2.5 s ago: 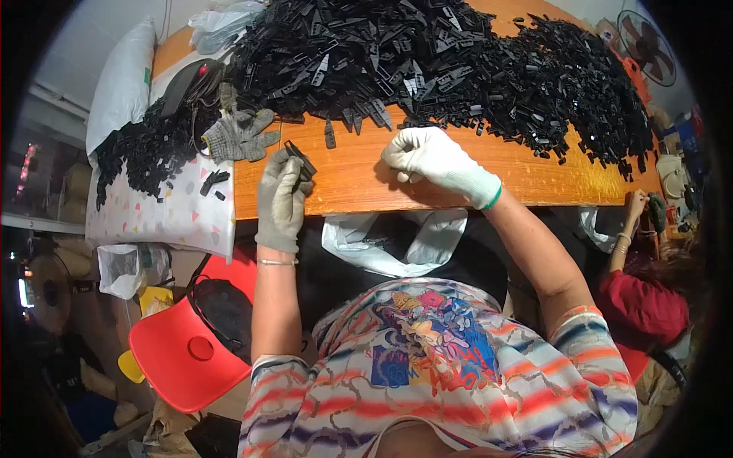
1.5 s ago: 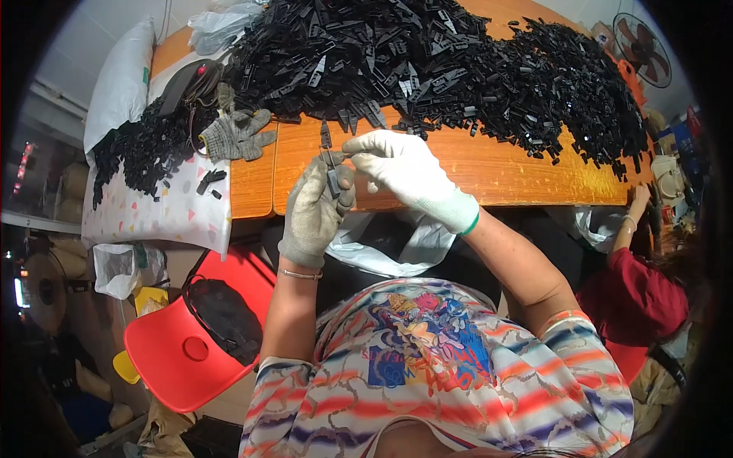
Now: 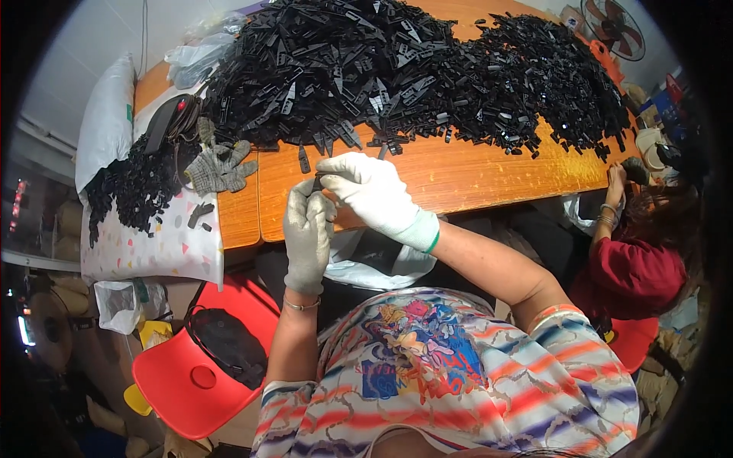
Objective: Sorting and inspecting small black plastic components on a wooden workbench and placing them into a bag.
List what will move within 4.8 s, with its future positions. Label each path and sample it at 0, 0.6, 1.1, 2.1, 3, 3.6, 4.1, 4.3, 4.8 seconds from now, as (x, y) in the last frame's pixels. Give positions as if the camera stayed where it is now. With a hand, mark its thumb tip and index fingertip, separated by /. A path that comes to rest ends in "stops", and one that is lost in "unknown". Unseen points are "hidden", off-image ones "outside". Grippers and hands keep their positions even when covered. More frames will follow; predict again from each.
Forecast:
black pointed plastic piece: (317, 183) (327, 197) hidden hidden hidden hidden hidden hidden hidden
black pointed plastic piece: (304, 159) (304, 159) (304, 159) (304, 159) (307, 171) (323, 179) (332, 186) (332, 186) (335, 196)
left hand: (318, 195)/(320, 183) (325, 207)/(331, 202) (337, 186)/(345, 206) (347, 248)/(347, 235) (311, 176)/(298, 170) (316, 187)/(326, 181) (326, 198)/(334, 194) (324, 195)/(335, 196) (326, 202)/(339, 215)
right hand: (326, 180)/(323, 166) (335, 204)/(339, 196) (349, 192)/(356, 186) (386, 160)/(380, 153) (349, 178)/(344, 175) (331, 172)/(325, 164) (338, 191)/(339, 179) (338, 196)/(340, 182) (341, 205)/(344, 193)

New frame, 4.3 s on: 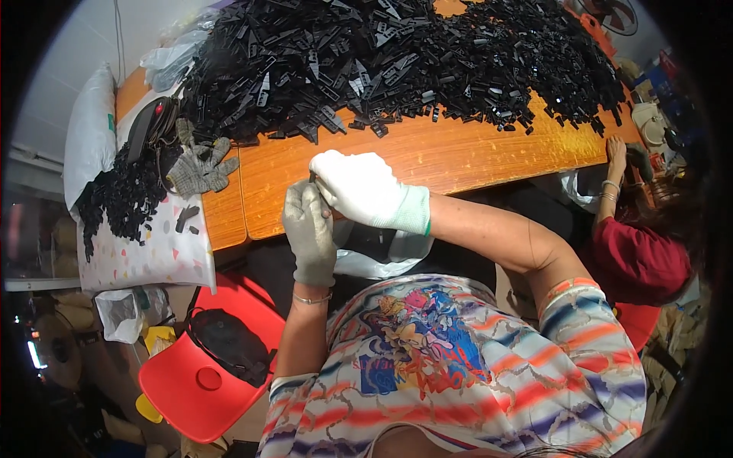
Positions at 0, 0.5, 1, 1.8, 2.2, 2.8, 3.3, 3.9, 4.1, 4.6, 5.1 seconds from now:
black pointed plastic piece: (313, 179) (316, 188) (332, 199) (357, 215) (344, 211) (315, 164) (318, 171) stops
black pointed plastic piece: hidden hidden hidden hidden hidden hidden hidden (288, 150) (297, 157) (310, 155) (319, 161)
left hand: (307, 187)/(318, 187) (310, 194)/(325, 207) (322, 170)/(331, 183) (349, 221)/(361, 225) (333, 219)/(334, 205) (306, 179)/(314, 170) (292, 122)/(287, 108) (291, 154)/(287, 150) (294, 161)/(305, 156) (308, 163)/(315, 155) (316, 169)/(324, 165)
right hand: (321, 186)/(323, 173) (326, 195)/(328, 183) (336, 177)/(341, 170) (355, 199)/(359, 204) (374, 136)/(375, 131) (368, 149)/(370, 147) (375, 158)/(374, 151) (346, 157)/(347, 154) (331, 147)/(327, 142) (322, 146)/(319, 136) (326, 171)/(328, 161)

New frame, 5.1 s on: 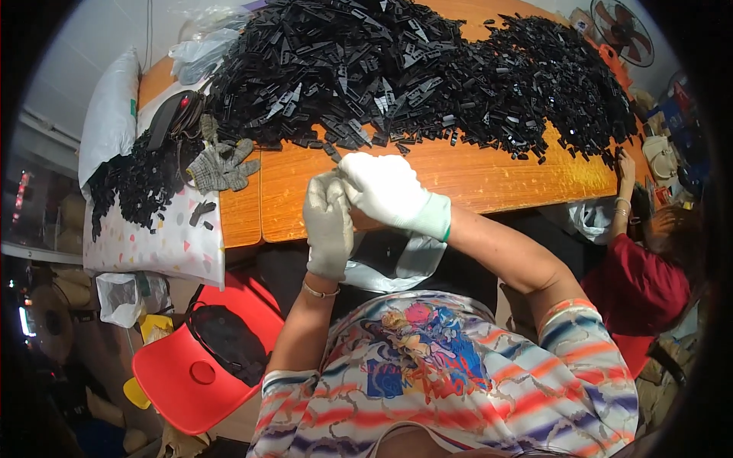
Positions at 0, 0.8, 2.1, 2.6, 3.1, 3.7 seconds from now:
black pointed plastic piece: (338, 172) (361, 191) hidden hidden hidden hidden
black pointed plastic piece: (332, 152) (332, 152) (322, 149) (322, 169) (327, 171) (333, 170)
left hand: (335, 179)/(342, 176) (352, 196)/(358, 195) (320, 153)/(319, 143) (314, 166)/(328, 163) (318, 176)/(337, 176) (328, 176)/(341, 183)
right hand: (345, 182)/(347, 173) (364, 187)/(360, 192) (402, 156)/(403, 148) (344, 161)/(344, 158) (337, 159)/(335, 150) (339, 174)/(345, 169)

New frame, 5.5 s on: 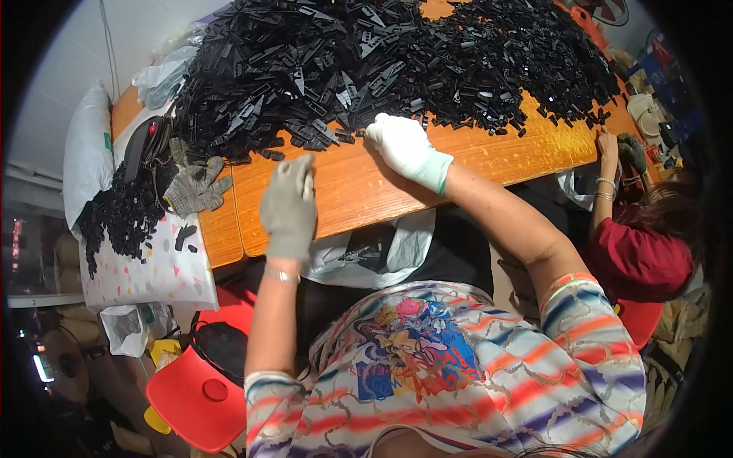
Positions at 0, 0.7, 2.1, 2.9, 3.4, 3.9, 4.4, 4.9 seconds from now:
black pointed plastic piece: hidden hidden (292, 177) (293, 169) (315, 163) (340, 232) hidden hidden
left hand: (309, 178)/(310, 160) (298, 158)/(298, 150) (285, 180)/(294, 176) (289, 173)/(305, 184) (311, 169)/(322, 171) (334, 230)/(349, 234) (298, 210)/(296, 195) (270, 177)/(268, 173)
right hand: (373, 143)/(371, 139) (372, 167)/(370, 164) (299, 160)/(295, 150) (307, 177)/(306, 167) (323, 154)/(323, 151) (336, 222)/(343, 222) (357, 154)/(368, 146) (351, 171)/(354, 175)

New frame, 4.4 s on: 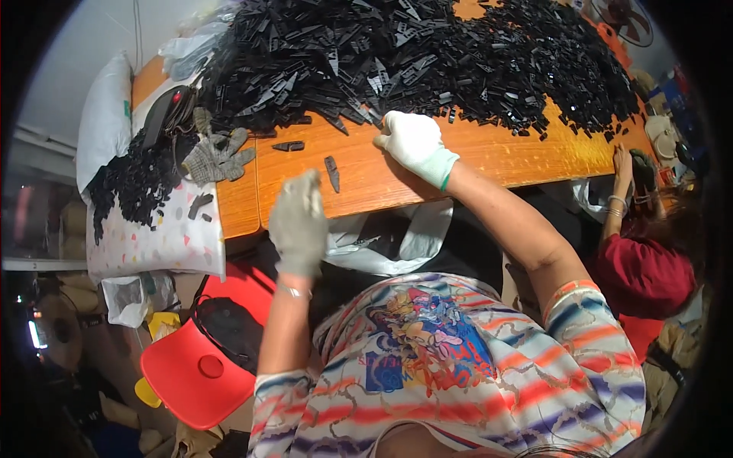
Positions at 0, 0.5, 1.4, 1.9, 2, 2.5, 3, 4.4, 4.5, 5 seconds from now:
black pointed plastic piece: (289, 147) (294, 151) (305, 160) (305, 154) (305, 156) (300, 157) (306, 158) (348, 157) (355, 166) hidden
left hand: (315, 190)/(315, 175) (289, 156)/(286, 153) (301, 156)/(311, 146) (304, 164)/(314, 158) (304, 165)/(314, 160) (299, 167)/(308, 157) (304, 168)/(315, 158) (346, 171)/(357, 174) (353, 180)/(364, 184) (346, 228)/(353, 221)
right hand: (377, 140)/(389, 133) (372, 155)/(374, 160) (323, 146)/(321, 143) (315, 147)/(314, 140) (315, 153)/(314, 146) (316, 161)/(313, 150) (317, 154)/(311, 142) (357, 161)/(357, 151) (366, 159)/(361, 166) (348, 185)/(361, 188)

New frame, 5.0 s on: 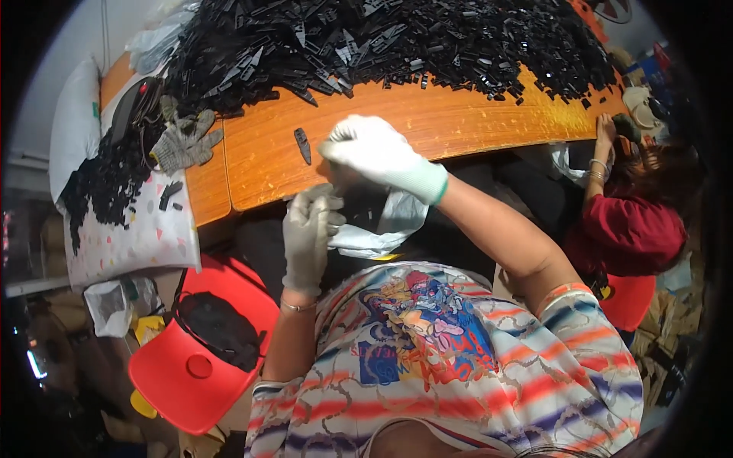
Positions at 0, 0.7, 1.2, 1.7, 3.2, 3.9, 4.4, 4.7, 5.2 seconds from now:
black pointed plastic piece: hidden hidden hidden hidden hidden hidden (320, 115) (319, 117) (294, 115)
left hand: (324, 199)/(331, 193) (342, 252)/(341, 242) outside outside (278, 196)/(272, 177) (294, 105)/(300, 82) (314, 123)/(313, 107) (318, 124)/(309, 114) (298, 117)/(292, 113)
right hand: (324, 153)/(338, 156) (332, 209)/(329, 201) (399, 200)/(391, 193) (614, 313)/(627, 313) (433, 154)/(419, 132) (394, 79)/(391, 74) (374, 97)/(369, 94) (347, 113)/(355, 111) (354, 109)/(350, 105)

